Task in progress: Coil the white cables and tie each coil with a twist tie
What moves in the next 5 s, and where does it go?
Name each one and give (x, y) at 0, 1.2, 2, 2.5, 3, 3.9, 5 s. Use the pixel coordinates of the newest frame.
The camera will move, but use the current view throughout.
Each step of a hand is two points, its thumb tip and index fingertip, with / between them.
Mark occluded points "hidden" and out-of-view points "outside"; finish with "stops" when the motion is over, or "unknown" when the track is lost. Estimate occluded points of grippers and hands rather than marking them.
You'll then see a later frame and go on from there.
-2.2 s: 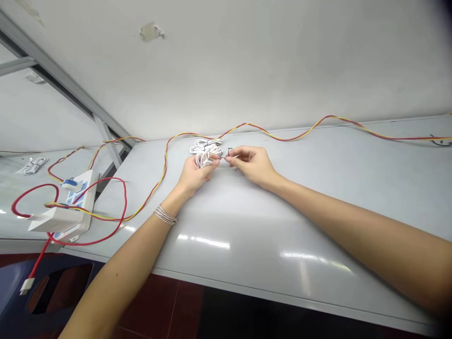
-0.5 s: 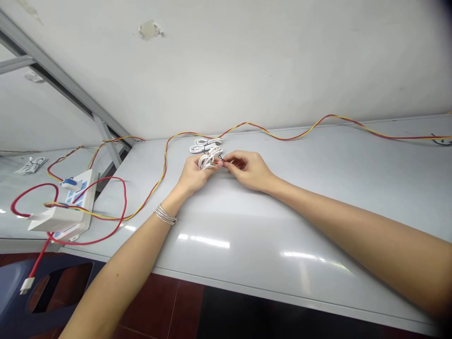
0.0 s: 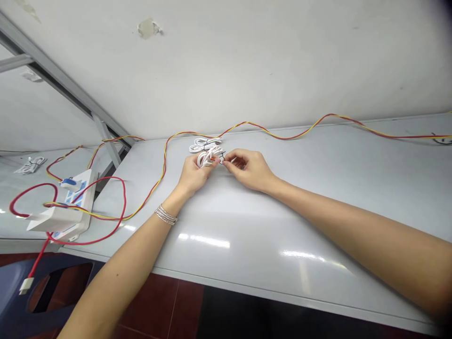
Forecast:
left hand: (224, 160)/(216, 162) (225, 157)/(218, 161) (224, 162)/(222, 159) (222, 160)/(219, 164) (222, 158)/(217, 165) (223, 158)/(218, 160) (231, 169)/(224, 165)

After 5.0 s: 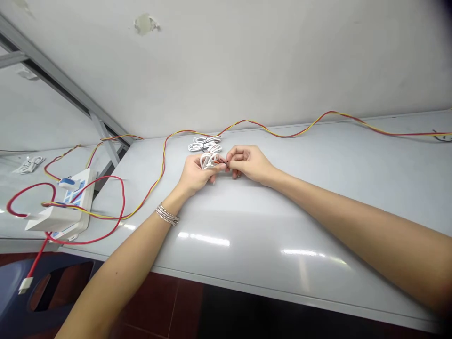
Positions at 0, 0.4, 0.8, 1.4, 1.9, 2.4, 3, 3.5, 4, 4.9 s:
left hand: (230, 167)/(223, 164) (229, 160)/(220, 162) (228, 159)/(220, 159) (225, 162)/(218, 165) (221, 164)/(219, 168) (225, 162)/(220, 165) (227, 158)/(219, 160) (230, 164)/(222, 159) (229, 161)/(222, 161) (226, 161)/(219, 163)
right hand: (227, 167)/(228, 163) (226, 166)/(228, 162) (223, 159)/(228, 156) (218, 163)/(223, 159) (225, 163)/(222, 160) (227, 158)/(221, 158) (224, 162)/(225, 163) (224, 162)/(224, 162) (223, 161)/(225, 161) (222, 172)/(211, 166)

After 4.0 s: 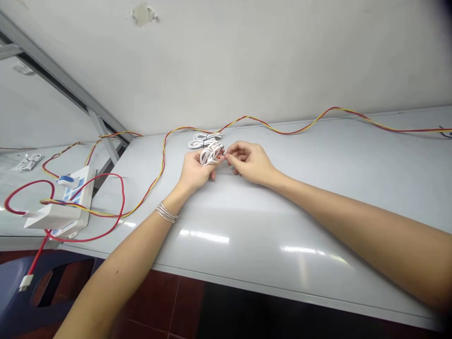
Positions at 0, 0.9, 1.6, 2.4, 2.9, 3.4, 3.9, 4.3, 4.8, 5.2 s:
coiled white cable: (210, 154) (209, 154) (220, 158) (227, 160) (228, 163) (213, 146) (210, 144) (214, 152) (218, 154) (218, 152)
black twist tie: (225, 153) (222, 158) (226, 141) (230, 137) (235, 133) (238, 129) (222, 150) (230, 144) (231, 137) (236, 134)
left hand: (230, 158)/(223, 159) (227, 158)/(220, 161) (228, 160)/(230, 156) (230, 163)/(233, 158) (237, 171)/(231, 149) (221, 153)/(221, 149) (226, 154)/(215, 147) (226, 153)/(219, 146) (229, 158)/(227, 150) (229, 157)/(225, 151)
right hand: (224, 159)/(226, 159) (223, 170)/(212, 163) (218, 160)/(222, 152) (223, 161)/(221, 142) (227, 154)/(228, 140) (227, 153)/(232, 134) (215, 158)/(224, 161) (220, 148)/(230, 153) (220, 155)/(228, 149) (224, 150)/(233, 146)

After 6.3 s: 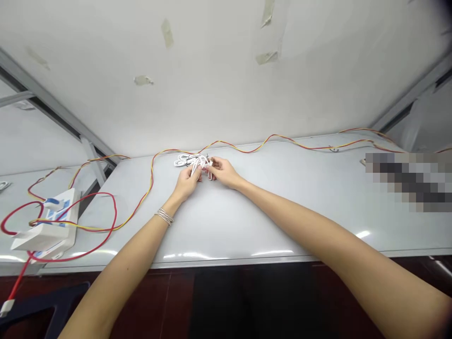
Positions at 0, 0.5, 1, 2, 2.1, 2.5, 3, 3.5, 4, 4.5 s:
black twist tie: (209, 158) (211, 157) (213, 155) (213, 159) (212, 159) (249, 171) (355, 178) outside stops
left hand: (204, 165)/(202, 174) (201, 164)/(201, 169) stops
right hand: (204, 167)/(205, 165) (210, 165)/(208, 163) (208, 164)/(208, 160) (208, 165)/(210, 165) (209, 165)/(210, 165) (253, 186)/(252, 184) unknown

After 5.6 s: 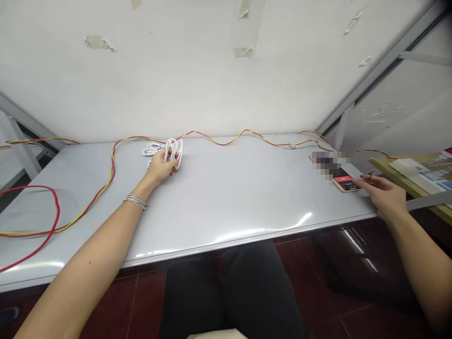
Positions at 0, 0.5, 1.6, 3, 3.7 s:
black twist tie: (370, 175) (371, 175) (181, 148) (190, 145) (184, 148)
left hand: (179, 163)/(177, 156) (179, 163)/(177, 156) (184, 154)/(178, 150) (179, 149)/(178, 156) (185, 158)/(183, 154)
right hand: (347, 180)/(361, 177) (352, 180)/(362, 177) (168, 157)/(176, 152) (178, 159)/(184, 150) (177, 163)/(177, 151)

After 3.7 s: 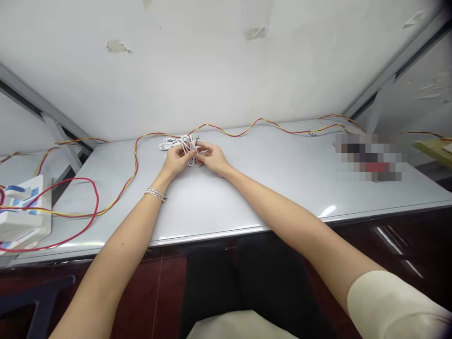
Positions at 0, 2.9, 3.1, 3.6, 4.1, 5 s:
coiled white cable: (188, 148) (202, 140) (203, 146) (200, 145) (198, 148) (190, 145)
left hand: (199, 150)/(197, 146) (189, 137)/(179, 105) (197, 142)/(193, 129) (202, 150)/(203, 144) (200, 153)/(201, 147) (200, 153)/(197, 145)
right hand: (192, 154)/(191, 143) (190, 156)/(195, 150) (190, 155)/(198, 152) (195, 157)/(194, 149) (196, 161)/(192, 154) (198, 148)/(199, 145)

